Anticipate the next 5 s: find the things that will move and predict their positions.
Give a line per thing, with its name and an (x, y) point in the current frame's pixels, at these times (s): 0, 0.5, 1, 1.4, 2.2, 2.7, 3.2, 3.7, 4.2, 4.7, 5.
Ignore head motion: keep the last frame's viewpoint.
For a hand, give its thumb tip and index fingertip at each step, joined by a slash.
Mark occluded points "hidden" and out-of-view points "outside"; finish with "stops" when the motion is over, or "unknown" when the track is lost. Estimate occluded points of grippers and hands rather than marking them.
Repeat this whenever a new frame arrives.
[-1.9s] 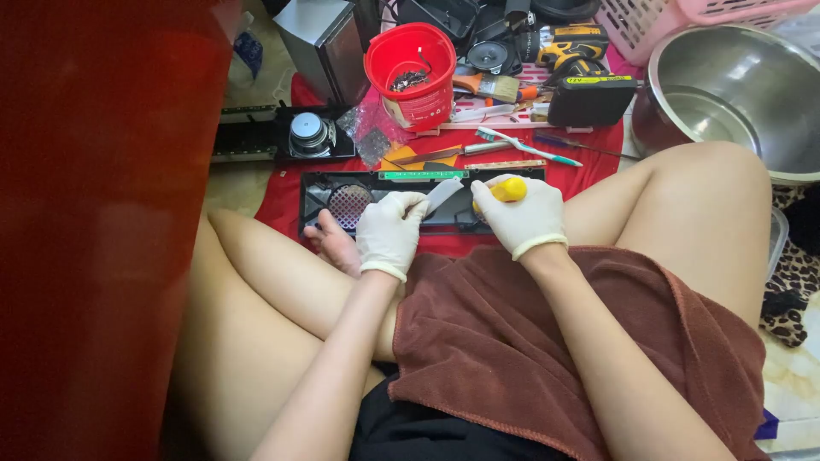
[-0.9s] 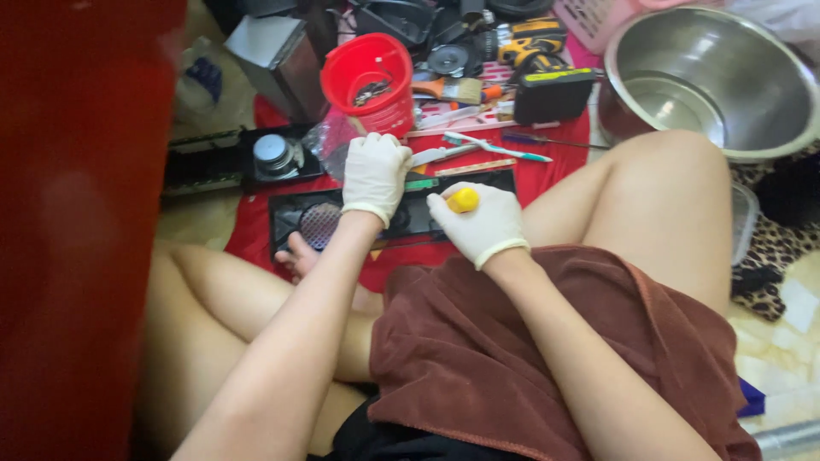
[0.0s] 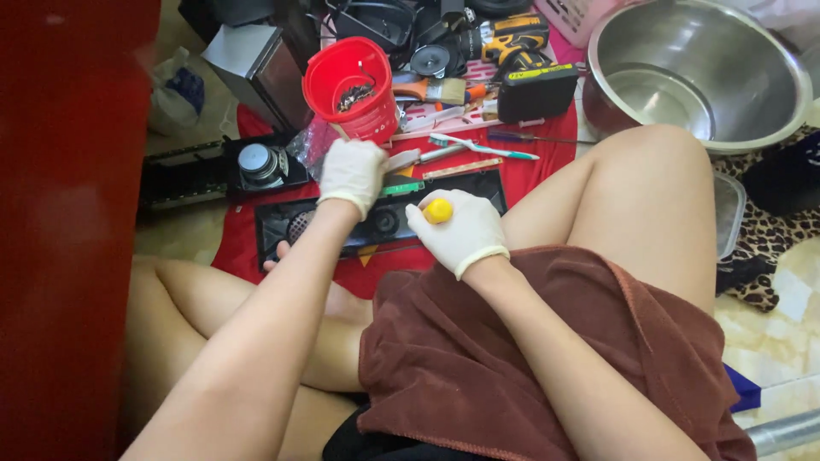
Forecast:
yellow and red screwdriver: (437, 211) (441, 206) (438, 210) (438, 211) (439, 207) (444, 206) (447, 202) (450, 202) stops
flat gray pry tool: (396, 163) (434, 166) stops
left hand: (389, 161)/(380, 167) (405, 179)/(392, 136) (407, 244)/(367, 174) (416, 268)/(384, 178) (413, 249)/(389, 176) stops
right hand: (413, 210)/(423, 210) (412, 207)/(425, 209) (410, 210)/(422, 208) (413, 211)/(422, 204) (407, 194)/(414, 188) (410, 188)/(421, 178) (414, 187)/(425, 180) (418, 188)/(430, 184) (424, 183)/(434, 178) stops

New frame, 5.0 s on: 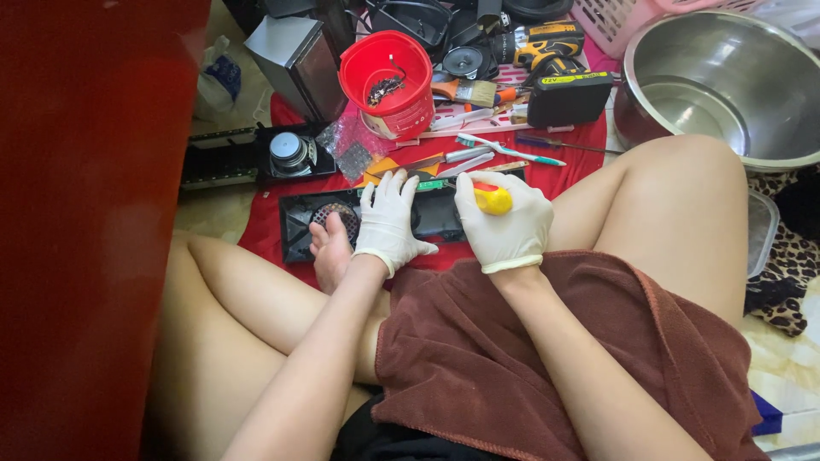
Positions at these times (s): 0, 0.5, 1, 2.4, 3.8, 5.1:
yellow and red screwdriver: (489, 196) (466, 137) (463, 134) (445, 139) (456, 142) (441, 143)
left hand: (435, 251)/(415, 176) (433, 266)/(412, 189) (434, 271)/(416, 194) stops
right hand: (459, 178)/(472, 175) (435, 138)/(467, 146) (455, 150)/(467, 128) (430, 152)/(453, 116) (451, 140)/(473, 116) (442, 168)/(430, 148)

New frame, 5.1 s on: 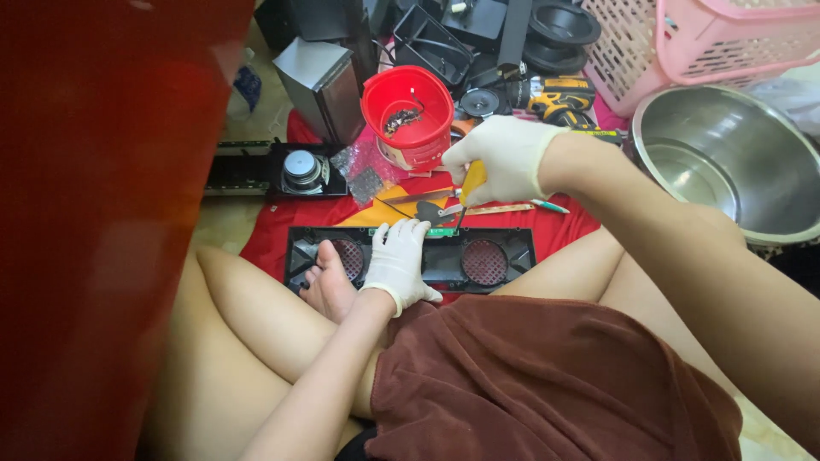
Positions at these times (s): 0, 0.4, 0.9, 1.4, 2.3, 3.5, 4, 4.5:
yellow and red screwdriver: (473, 182) (467, 176) (475, 177) (482, 174) (461, 176) (483, 183) (483, 180) (490, 195)
right hand: (472, 206)/(461, 184) (432, 156)/(461, 154) (463, 156)/(495, 146) (474, 165)/(497, 153) (437, 184)/(463, 166) (480, 193)/(478, 175) (482, 195)/(472, 175) (482, 193)/(489, 180)

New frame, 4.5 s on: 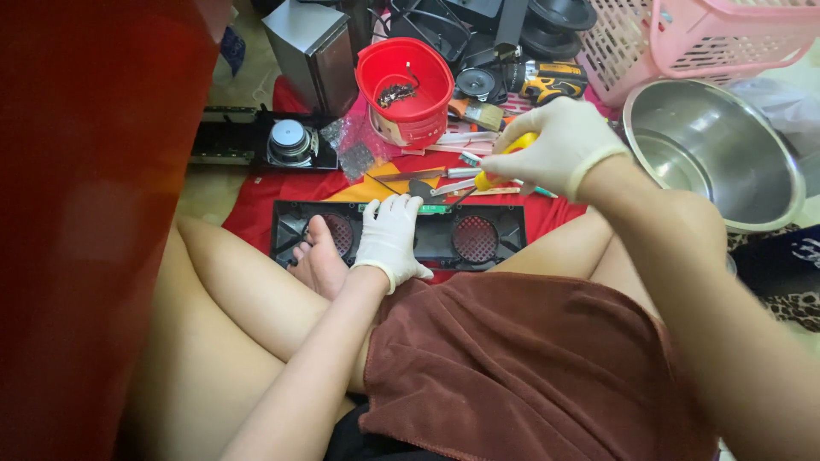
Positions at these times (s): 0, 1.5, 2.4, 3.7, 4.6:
yellow and red screwdriver: (495, 172) (495, 174) (490, 168) (478, 168) (471, 168)
left hand: (428, 275)/(418, 198) (429, 279)/(416, 202) (427, 276)/(417, 199) (494, 214)/(481, 168) (490, 175)/(483, 169)
right hand: (488, 168)/(494, 156) (502, 192)/(498, 167) (474, 159)/(498, 142) (482, 190)/(480, 157) (450, 192)/(454, 162)

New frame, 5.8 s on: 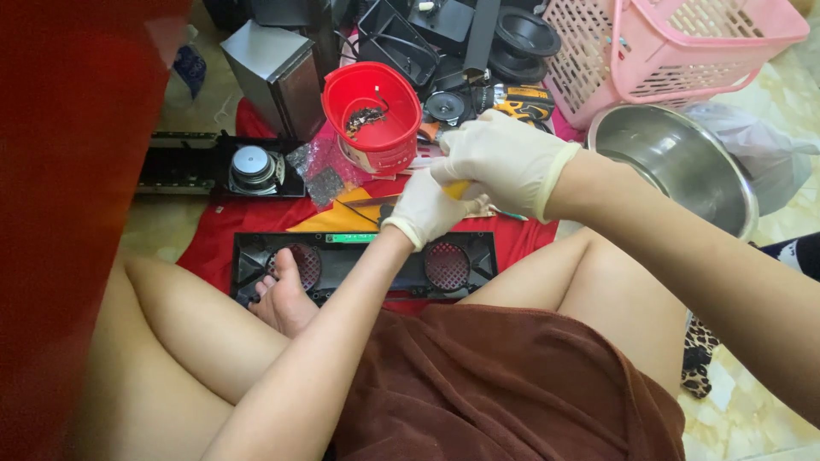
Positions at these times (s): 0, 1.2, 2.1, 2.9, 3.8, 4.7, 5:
yellow and red screwdriver: (455, 190) (470, 188) (467, 196) (465, 195) (479, 180) (478, 191) (469, 198)
left hand: (487, 208)/(470, 177) (491, 208)/(478, 193) (476, 213)/(474, 190) (485, 217)/(470, 192) (459, 183)/(455, 210) (469, 194)/(458, 217) (499, 223)/(479, 188)
right hand: (466, 201)/(442, 185) (483, 199)/(457, 163) (489, 205)/(476, 160) (470, 185)/(510, 174) (453, 190)/(503, 187) (457, 191)/(498, 184) (485, 208)/(468, 174)

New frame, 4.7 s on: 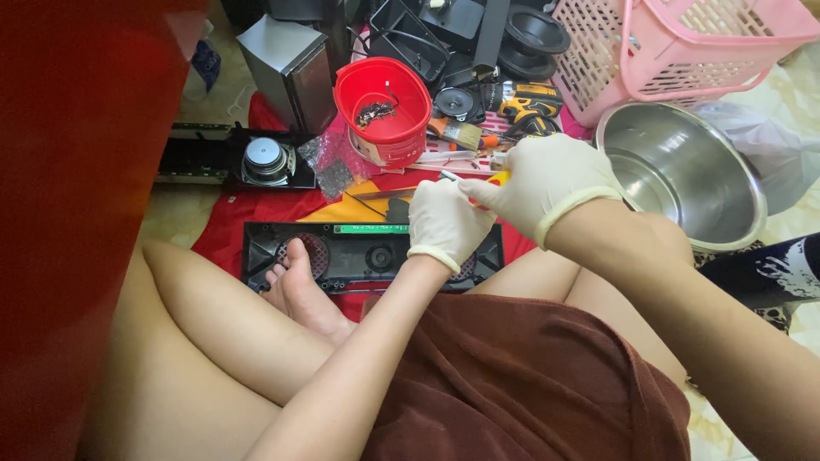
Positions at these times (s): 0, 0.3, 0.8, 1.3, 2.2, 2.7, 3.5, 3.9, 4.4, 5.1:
yellow and red screwdriver: (487, 187) (478, 194) (487, 194) (476, 196) (482, 182) (442, 206) (313, 249) (311, 237) stops
left hand: (478, 191)/(467, 214) (508, 220)/(488, 185) (497, 213)/(478, 206) (501, 212)/(481, 196) (482, 191)/(467, 193) (454, 207)/(437, 223) (329, 214)/(368, 228) (325, 206)/(364, 219) stops
right hand: (467, 187)/(508, 181) (494, 204)/(477, 170) (470, 182)/(520, 192) (485, 221)/(467, 182) (475, 180)/(519, 170) (494, 239)/(475, 159) (431, 247)/(423, 206) (427, 245)/(423, 234) (429, 240)/(428, 232) (429, 242)/(428, 229)

